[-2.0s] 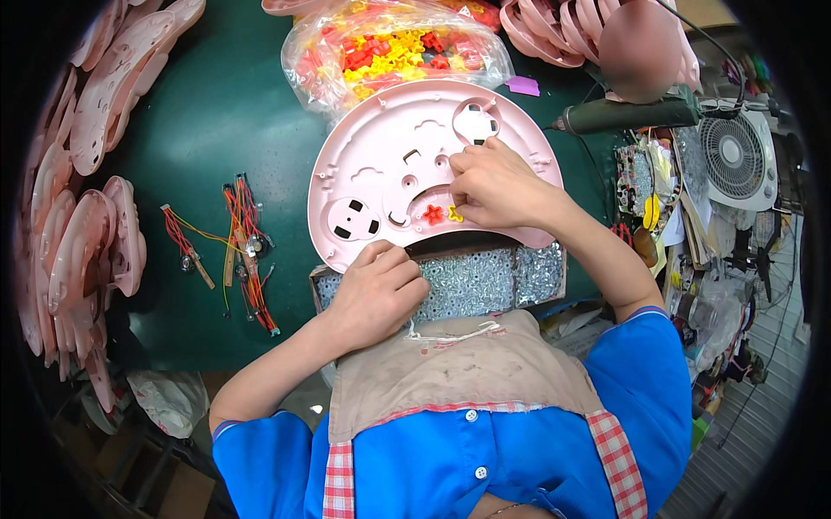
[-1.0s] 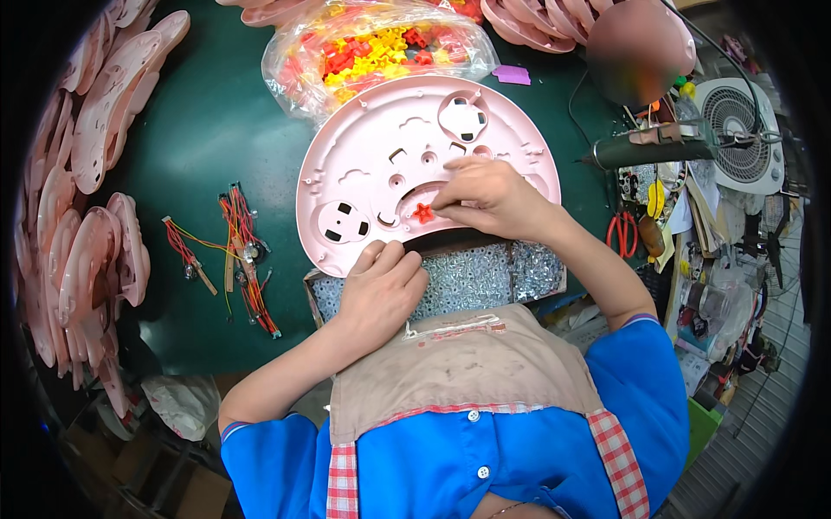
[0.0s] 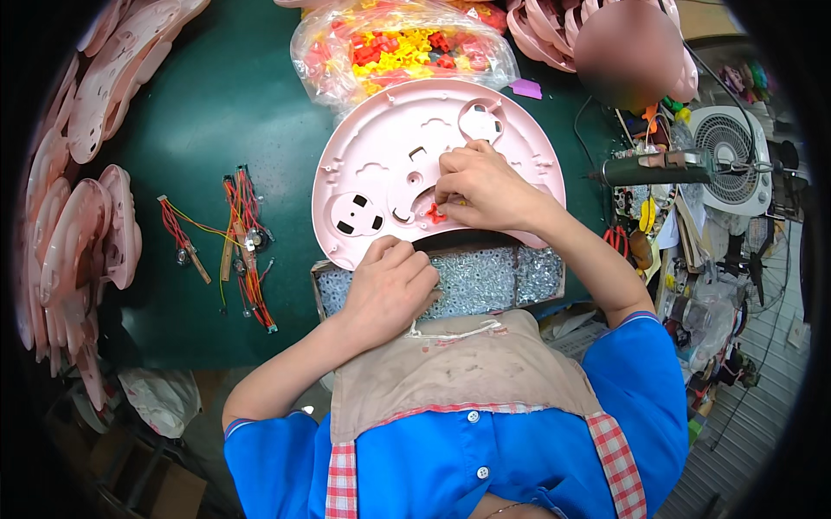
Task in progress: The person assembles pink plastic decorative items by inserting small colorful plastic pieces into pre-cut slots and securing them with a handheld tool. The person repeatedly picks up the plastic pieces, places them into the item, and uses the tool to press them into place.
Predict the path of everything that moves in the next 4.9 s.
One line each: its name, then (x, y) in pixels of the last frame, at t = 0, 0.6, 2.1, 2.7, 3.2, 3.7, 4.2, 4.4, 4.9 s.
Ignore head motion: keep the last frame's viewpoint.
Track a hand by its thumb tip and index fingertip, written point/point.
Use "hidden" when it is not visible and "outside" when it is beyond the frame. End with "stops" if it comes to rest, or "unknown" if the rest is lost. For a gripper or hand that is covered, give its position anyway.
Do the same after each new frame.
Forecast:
dark green electric screwdriver: (656, 169) (656, 169) (656, 169) (656, 169) (681, 197) (640, 272) (610, 257) (618, 232) (637, 238)
small circuit board with red and yellow wires: (187, 249) (187, 249) (187, 249) (187, 249) (187, 249) (187, 249) (187, 249) (189, 250) (41, 224)
left hand: (432, 298)/(426, 285) (432, 298)/(425, 286) (434, 299)/(425, 287) (438, 300)/(429, 288) (454, 270)/(451, 260) (464, 273)/(467, 260) (274, 244)/(254, 242) (203, 269)/(196, 273) unknown
right hand: (446, 211)/(447, 204) (442, 223)/(437, 213) (473, 214)/(473, 208) (639, 178)/(668, 160) (632, 194)/(654, 150) (546, 274)/(605, 202) (522, 251)/(582, 176) (539, 229)/(593, 151) (575, 246)/(599, 183)

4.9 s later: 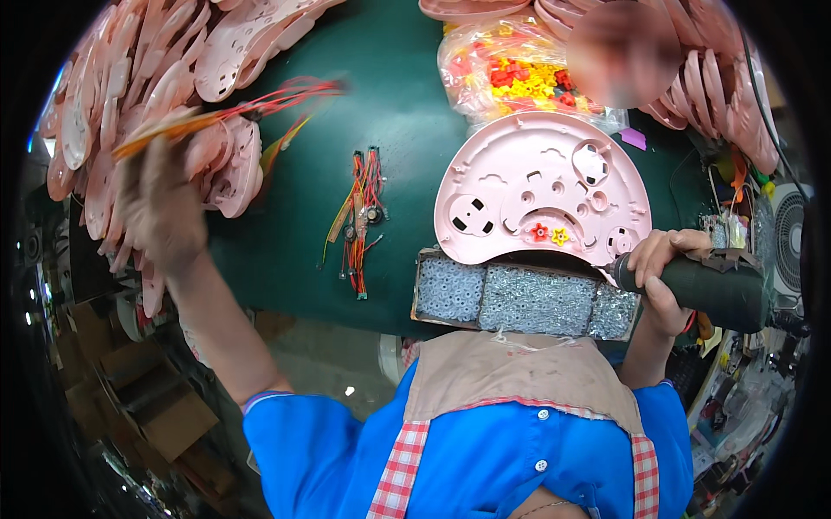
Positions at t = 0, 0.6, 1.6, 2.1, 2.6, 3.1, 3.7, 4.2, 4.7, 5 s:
dark green electric screwdriver: (699, 285) (705, 312) (661, 282) (651, 327) (692, 336) (682, 347) (648, 279) (681, 317) (672, 315) (672, 316)
small circuit board with red and yellow wires: (175, 128) (358, 53) (550, 234) (545, 231) (545, 231) (545, 231) (537, 234) (546, 232) stops
left hand: (131, 167)/(128, 142) (349, 46)/(374, 27) (546, 243)/(550, 232) (540, 294)/(545, 283) (554, 284)/(554, 281) (561, 294)/(560, 305) (520, 232)/(518, 224) (535, 290)/(541, 278) (536, 293)/(536, 283) (535, 304)/(530, 290)
right hand: (647, 282)/(677, 231) (657, 289)/(704, 255) (611, 256)/(648, 231) (594, 308)/(602, 308) (657, 346)/(714, 312) (627, 333)/(694, 315) (590, 256)/(622, 226) (635, 318)/(683, 280) (628, 327)/(671, 282) (626, 330)/(671, 283)

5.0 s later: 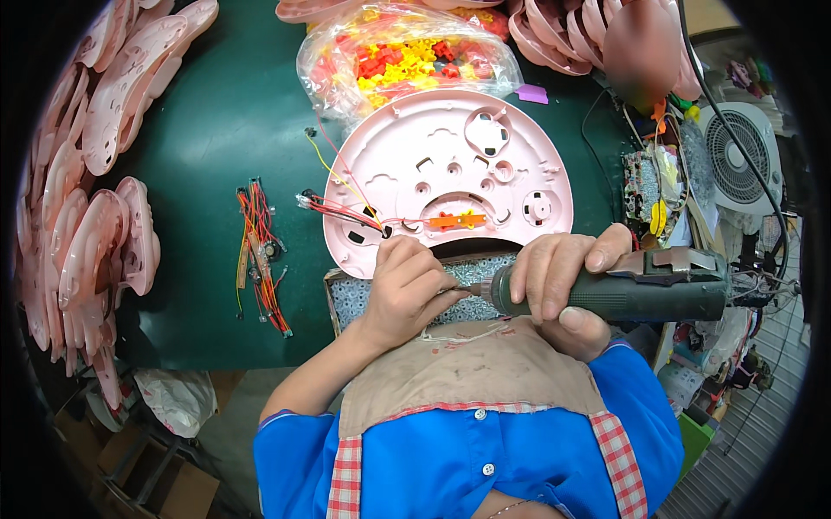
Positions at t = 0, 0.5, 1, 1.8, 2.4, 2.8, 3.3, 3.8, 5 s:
dark green electric screwdriver: (610, 288) (583, 261) (532, 206) (647, 298) (678, 307) (676, 301) (685, 300) (682, 298) (625, 186)
small circuit board with red and yellow wires: (451, 222) (451, 222) (418, 225) (456, 219) (476, 220) (490, 216) stops
left hand: (458, 297)/(449, 286) (378, 225)/(343, 193) (311, 225)/(310, 200) (480, 177)/(489, 167) (475, 160)/(500, 146) (462, 190)/(468, 168) (538, 279)/(541, 265) (533, 269)/(531, 256) (486, 194)/(484, 185)
right hand: (558, 320)/(601, 258) (501, 256)/(528, 213) (449, 220)/(478, 179) (592, 285)/(626, 261) (634, 299)/(668, 268) (633, 294)/(666, 262) (653, 309)/(683, 274) (642, 306)/(679, 271) (557, 165)/(585, 142)

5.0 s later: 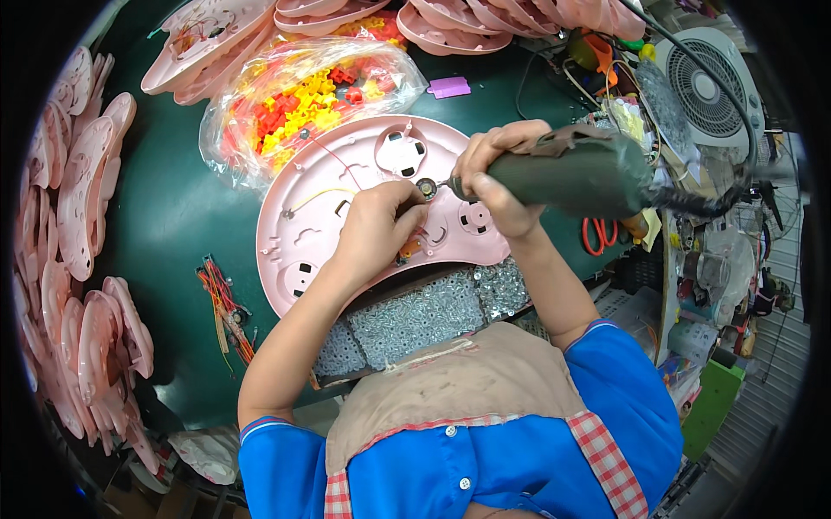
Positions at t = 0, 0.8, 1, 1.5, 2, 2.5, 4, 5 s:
dark green electric screwdriver: (558, 175) (564, 206) (590, 233) (607, 241) (535, 161) (665, 151) (575, 105) (575, 105)
small circuit board with red and yellow wires: (409, 247) (409, 247) (409, 247) (409, 247) (409, 247) (386, 259) (367, 268) (373, 261)
left hand: (420, 212)/(417, 202) (414, 229)/(409, 211) (427, 234)/(422, 221) (423, 224)/(417, 202) (412, 216)/(407, 191) (370, 196)/(362, 184) (334, 306)/(333, 296) (346, 248)/(349, 233)
right hand: (470, 173)/(496, 137) (466, 215)/(502, 156) (523, 247)/(567, 174) (536, 244)/(599, 181) (446, 174)/(469, 128) (615, 148)/(673, 139) (403, 204)/(385, 193) (401, 206)/(381, 198)

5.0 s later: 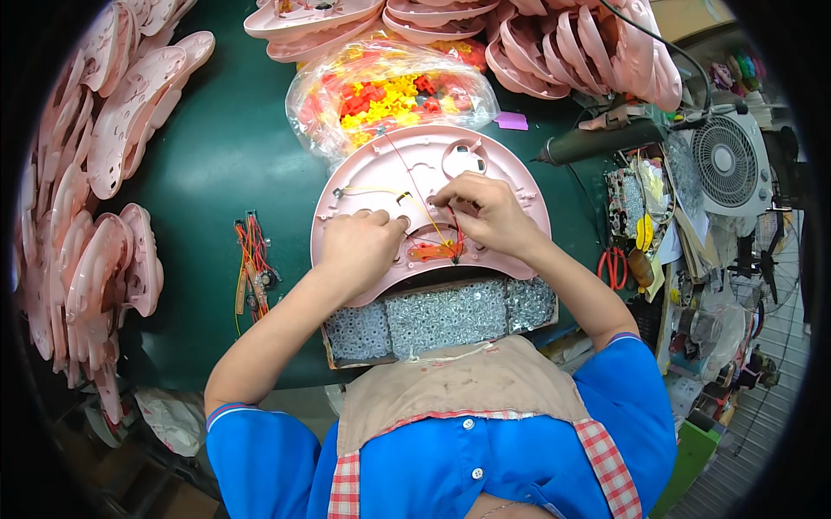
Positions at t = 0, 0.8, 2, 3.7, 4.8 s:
pink plastic crescent shell: (431, 204) (431, 204) (431, 204) outside outside
pink plastic crescent shell: hidden hidden hidden (101, 249) (434, 192)
left hand: (394, 240)/(399, 228) (387, 215)/(391, 206) (427, 210)/(423, 206) (100, 279)/(82, 276) (90, 324)/(90, 302)
right hand: (457, 213)/(442, 200) (447, 233)/(421, 213) (475, 220)/(476, 213) (357, 15)/(360, 22) (527, 195)/(536, 160)

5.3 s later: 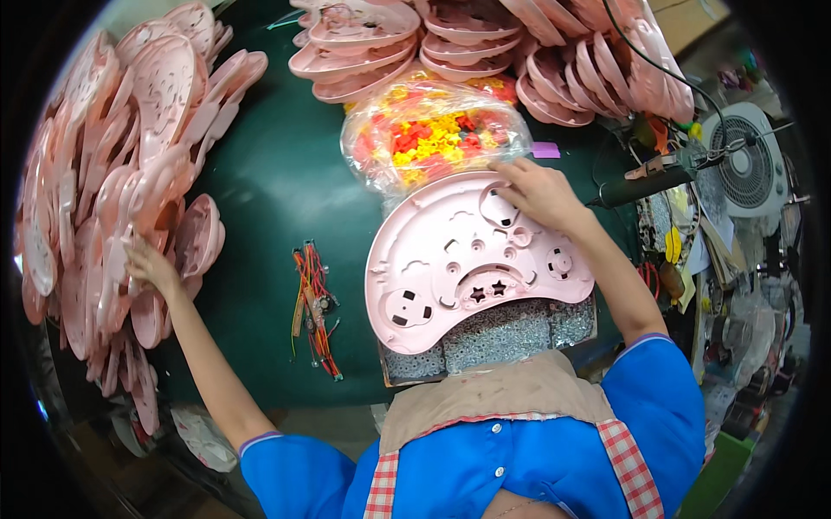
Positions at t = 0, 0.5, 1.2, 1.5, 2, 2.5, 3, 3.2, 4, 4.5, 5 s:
pink plastic crescent shell: (475, 249) (466, 254) (469, 234) stops
yellow plastic star: hidden hidden (470, 235) (462, 281) stops
red plastic star: hidden hidden (483, 225) (472, 272) (479, 267) (483, 276) stops
left hand: (136, 240)/(123, 246) (192, 309)/(176, 299) (362, 269)/(359, 248) (364, 277)/(353, 251) (463, 286)/(464, 274) (471, 351)/(473, 343) (474, 353)/(475, 347) (475, 360)/(474, 353) (449, 281)/(453, 276) (451, 289)/(453, 282) (455, 280)/(456, 273)
right hand: (503, 185)/(501, 161) (457, 140)/(458, 130) (472, 246)/(472, 234) (469, 286)/(459, 274) (489, 276)/(486, 264) (491, 274)/(487, 267) (491, 280)/(487, 268) (491, 279)/(491, 266) (490, 280)/(487, 271) (506, 339)/(508, 335) (507, 324)/(495, 315)

